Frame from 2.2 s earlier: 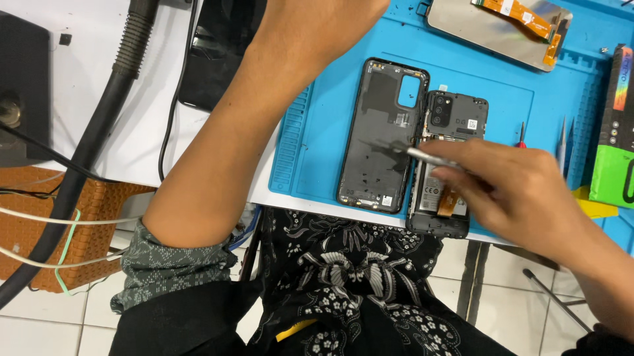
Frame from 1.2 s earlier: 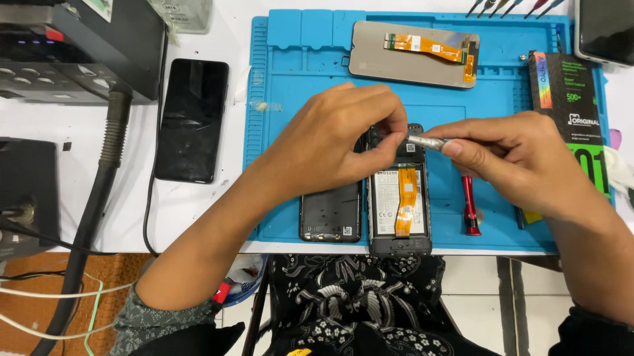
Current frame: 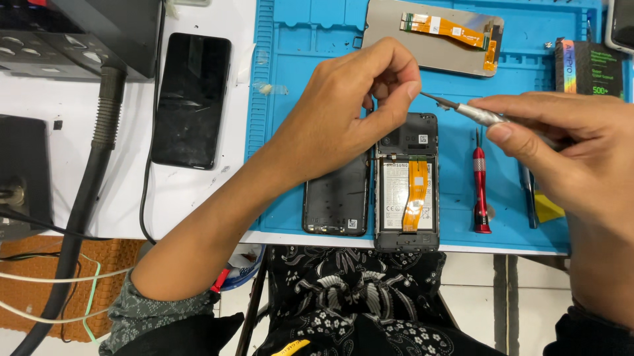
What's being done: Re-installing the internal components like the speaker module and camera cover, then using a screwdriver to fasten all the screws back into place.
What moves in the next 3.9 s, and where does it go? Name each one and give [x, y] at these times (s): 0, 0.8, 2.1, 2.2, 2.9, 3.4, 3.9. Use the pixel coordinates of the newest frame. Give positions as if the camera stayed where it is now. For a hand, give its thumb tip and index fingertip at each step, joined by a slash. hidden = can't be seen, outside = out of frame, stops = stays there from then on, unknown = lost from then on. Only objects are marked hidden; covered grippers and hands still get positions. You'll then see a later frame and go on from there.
silver precision screwdriver: [498, 122] [567, 66] [524, 157] [514, 156] [496, 147] [482, 148] [491, 140]
left hand: [413, 90]/[406, 98] [405, 112]/[398, 113] [416, 132]/[422, 109] [414, 140]/[422, 113] stops
right hand: [487, 126]/[475, 99] [568, 74]/[565, 43] [536, 167]/[533, 147] [524, 165]/[524, 149] [492, 160]/[501, 149] [472, 156]/[536, 148] [478, 162]/[487, 123]

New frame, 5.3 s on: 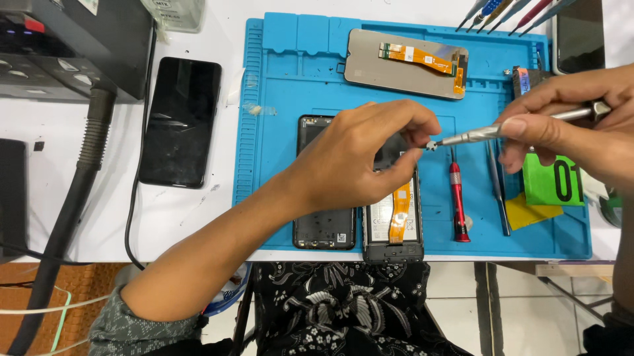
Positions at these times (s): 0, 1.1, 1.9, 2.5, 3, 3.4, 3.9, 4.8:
silver precision screwdriver: [500, 130] [522, 117] [519, 82] [405, 152] [402, 158] [411, 153] stops
left hand: [419, 151]/[434, 142] [412, 121]/[413, 128] [390, 101]/[395, 57] [377, 153]/[363, 132] [378, 154]/[363, 134] [378, 154]/[363, 135] [378, 154]/[364, 135] [378, 140]/[365, 128]
right hand: [501, 126]/[496, 129] [551, 122]/[519, 147] [528, 107]/[507, 94] [407, 154]/[407, 154] [403, 164]/[420, 150] [405, 174]/[429, 141] [409, 161]/[430, 142] [411, 168]/[404, 143]

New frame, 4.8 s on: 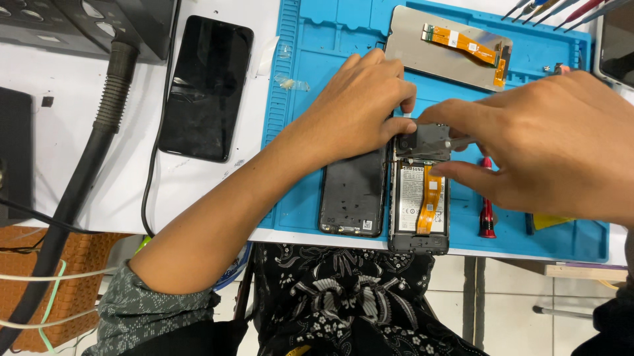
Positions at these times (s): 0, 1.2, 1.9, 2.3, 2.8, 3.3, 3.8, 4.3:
silver precision screwdriver: [454, 143] [530, 98] [555, 87] [554, 87] [567, 81] [522, 116] [504, 116] [505, 112]
left hand: [413, 129]/[402, 115] [464, 101]/[458, 102] [457, 72]/[451, 75] [459, 75]/[452, 76] [456, 94]/[469, 38] [421, 143]/[440, 128] stops
right hand: [449, 161]/[444, 134] [535, 113]/[535, 91] [553, 106]/[557, 80] [555, 107]/[566, 77] [582, 98]/[548, 85] [531, 123]/[519, 114] [502, 126]/[529, 107] [491, 135]/[527, 98]

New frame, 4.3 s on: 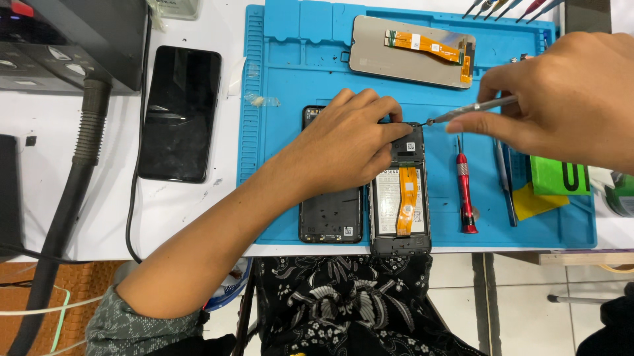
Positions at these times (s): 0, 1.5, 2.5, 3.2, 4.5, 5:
silver precision screwdriver: [470, 109] [480, 105] [498, 94] [498, 88] [458, 111] [414, 110]
left hand: [390, 145]/[409, 132] [406, 138]/[415, 117] [404, 88]/[384, 110] [409, 85]/[400, 96] [365, 117]/[368, 105] [335, 89]/[349, 87]
right hand: [458, 133]/[490, 93] [479, 122]/[486, 102] [507, 97]/[506, 86] [511, 85]/[503, 80] [477, 121]/[462, 111] [431, 117]/[415, 110]

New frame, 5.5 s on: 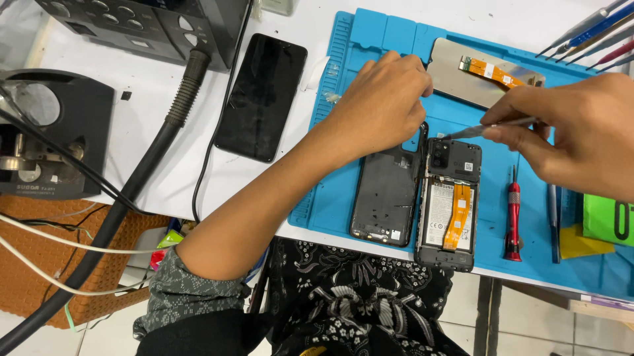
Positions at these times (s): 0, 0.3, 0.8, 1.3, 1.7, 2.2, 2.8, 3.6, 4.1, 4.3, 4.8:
silver precision screwdriver: [480, 130] [481, 121] [481, 120] [480, 121] [480, 123] [450, 184] [428, 200] [512, 141] [519, 139] [512, 142] [508, 139]
left hand: [411, 99]/[423, 98] [410, 102]/[422, 99] [415, 100]/[419, 102] [412, 103]/[419, 103] [412, 105]/[419, 104] [419, 83]/[422, 95] [422, 82]/[417, 97] [468, 107]/[473, 115] [476, 125]/[484, 126] [473, 128]/[475, 131] [469, 119]/[461, 127]
right hand: [490, 136]/[490, 124] [477, 137]/[484, 107] [466, 146]/[502, 109] [480, 135]/[494, 107] [478, 138]/[498, 116] [459, 194]/[461, 178] [431, 210]/[430, 199] [525, 130]/[512, 150] [537, 125]/[522, 150] [529, 129]/[512, 147] [526, 127]/[516, 154]

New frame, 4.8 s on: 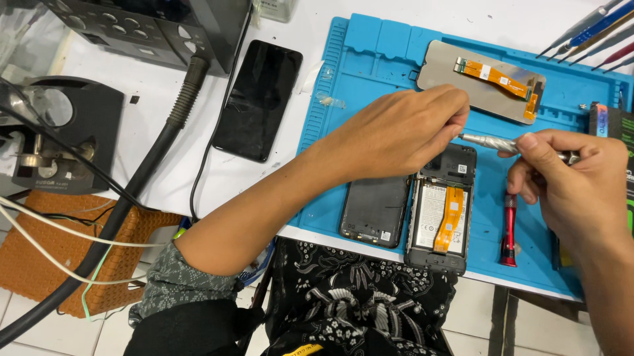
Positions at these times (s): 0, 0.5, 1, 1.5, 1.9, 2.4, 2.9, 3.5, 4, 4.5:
silver precision screwdriver: [503, 144] [506, 148] [526, 135] [534, 137] [531, 137] [539, 133] [590, 155] [519, 148] [498, 138] [500, 132]
left hand: [453, 123]/[446, 132] [461, 116]/[447, 128] [464, 101]/[459, 110] [474, 107]/[463, 114] [472, 102]/[456, 109] [482, 100]/[472, 105] [464, 122]/[437, 132] [452, 127]/[422, 138] [449, 125]/[427, 132] [449, 122]/[428, 128]
right hand: [521, 132]/[511, 159] [520, 136]/[511, 166] [548, 127]/[528, 147] [560, 128]/[536, 147] [557, 140]/[537, 138] [562, 145]/[551, 130] [616, 180]/[594, 183] [529, 154]/[512, 147] [513, 144]/[498, 135] [487, 149]/[504, 114]

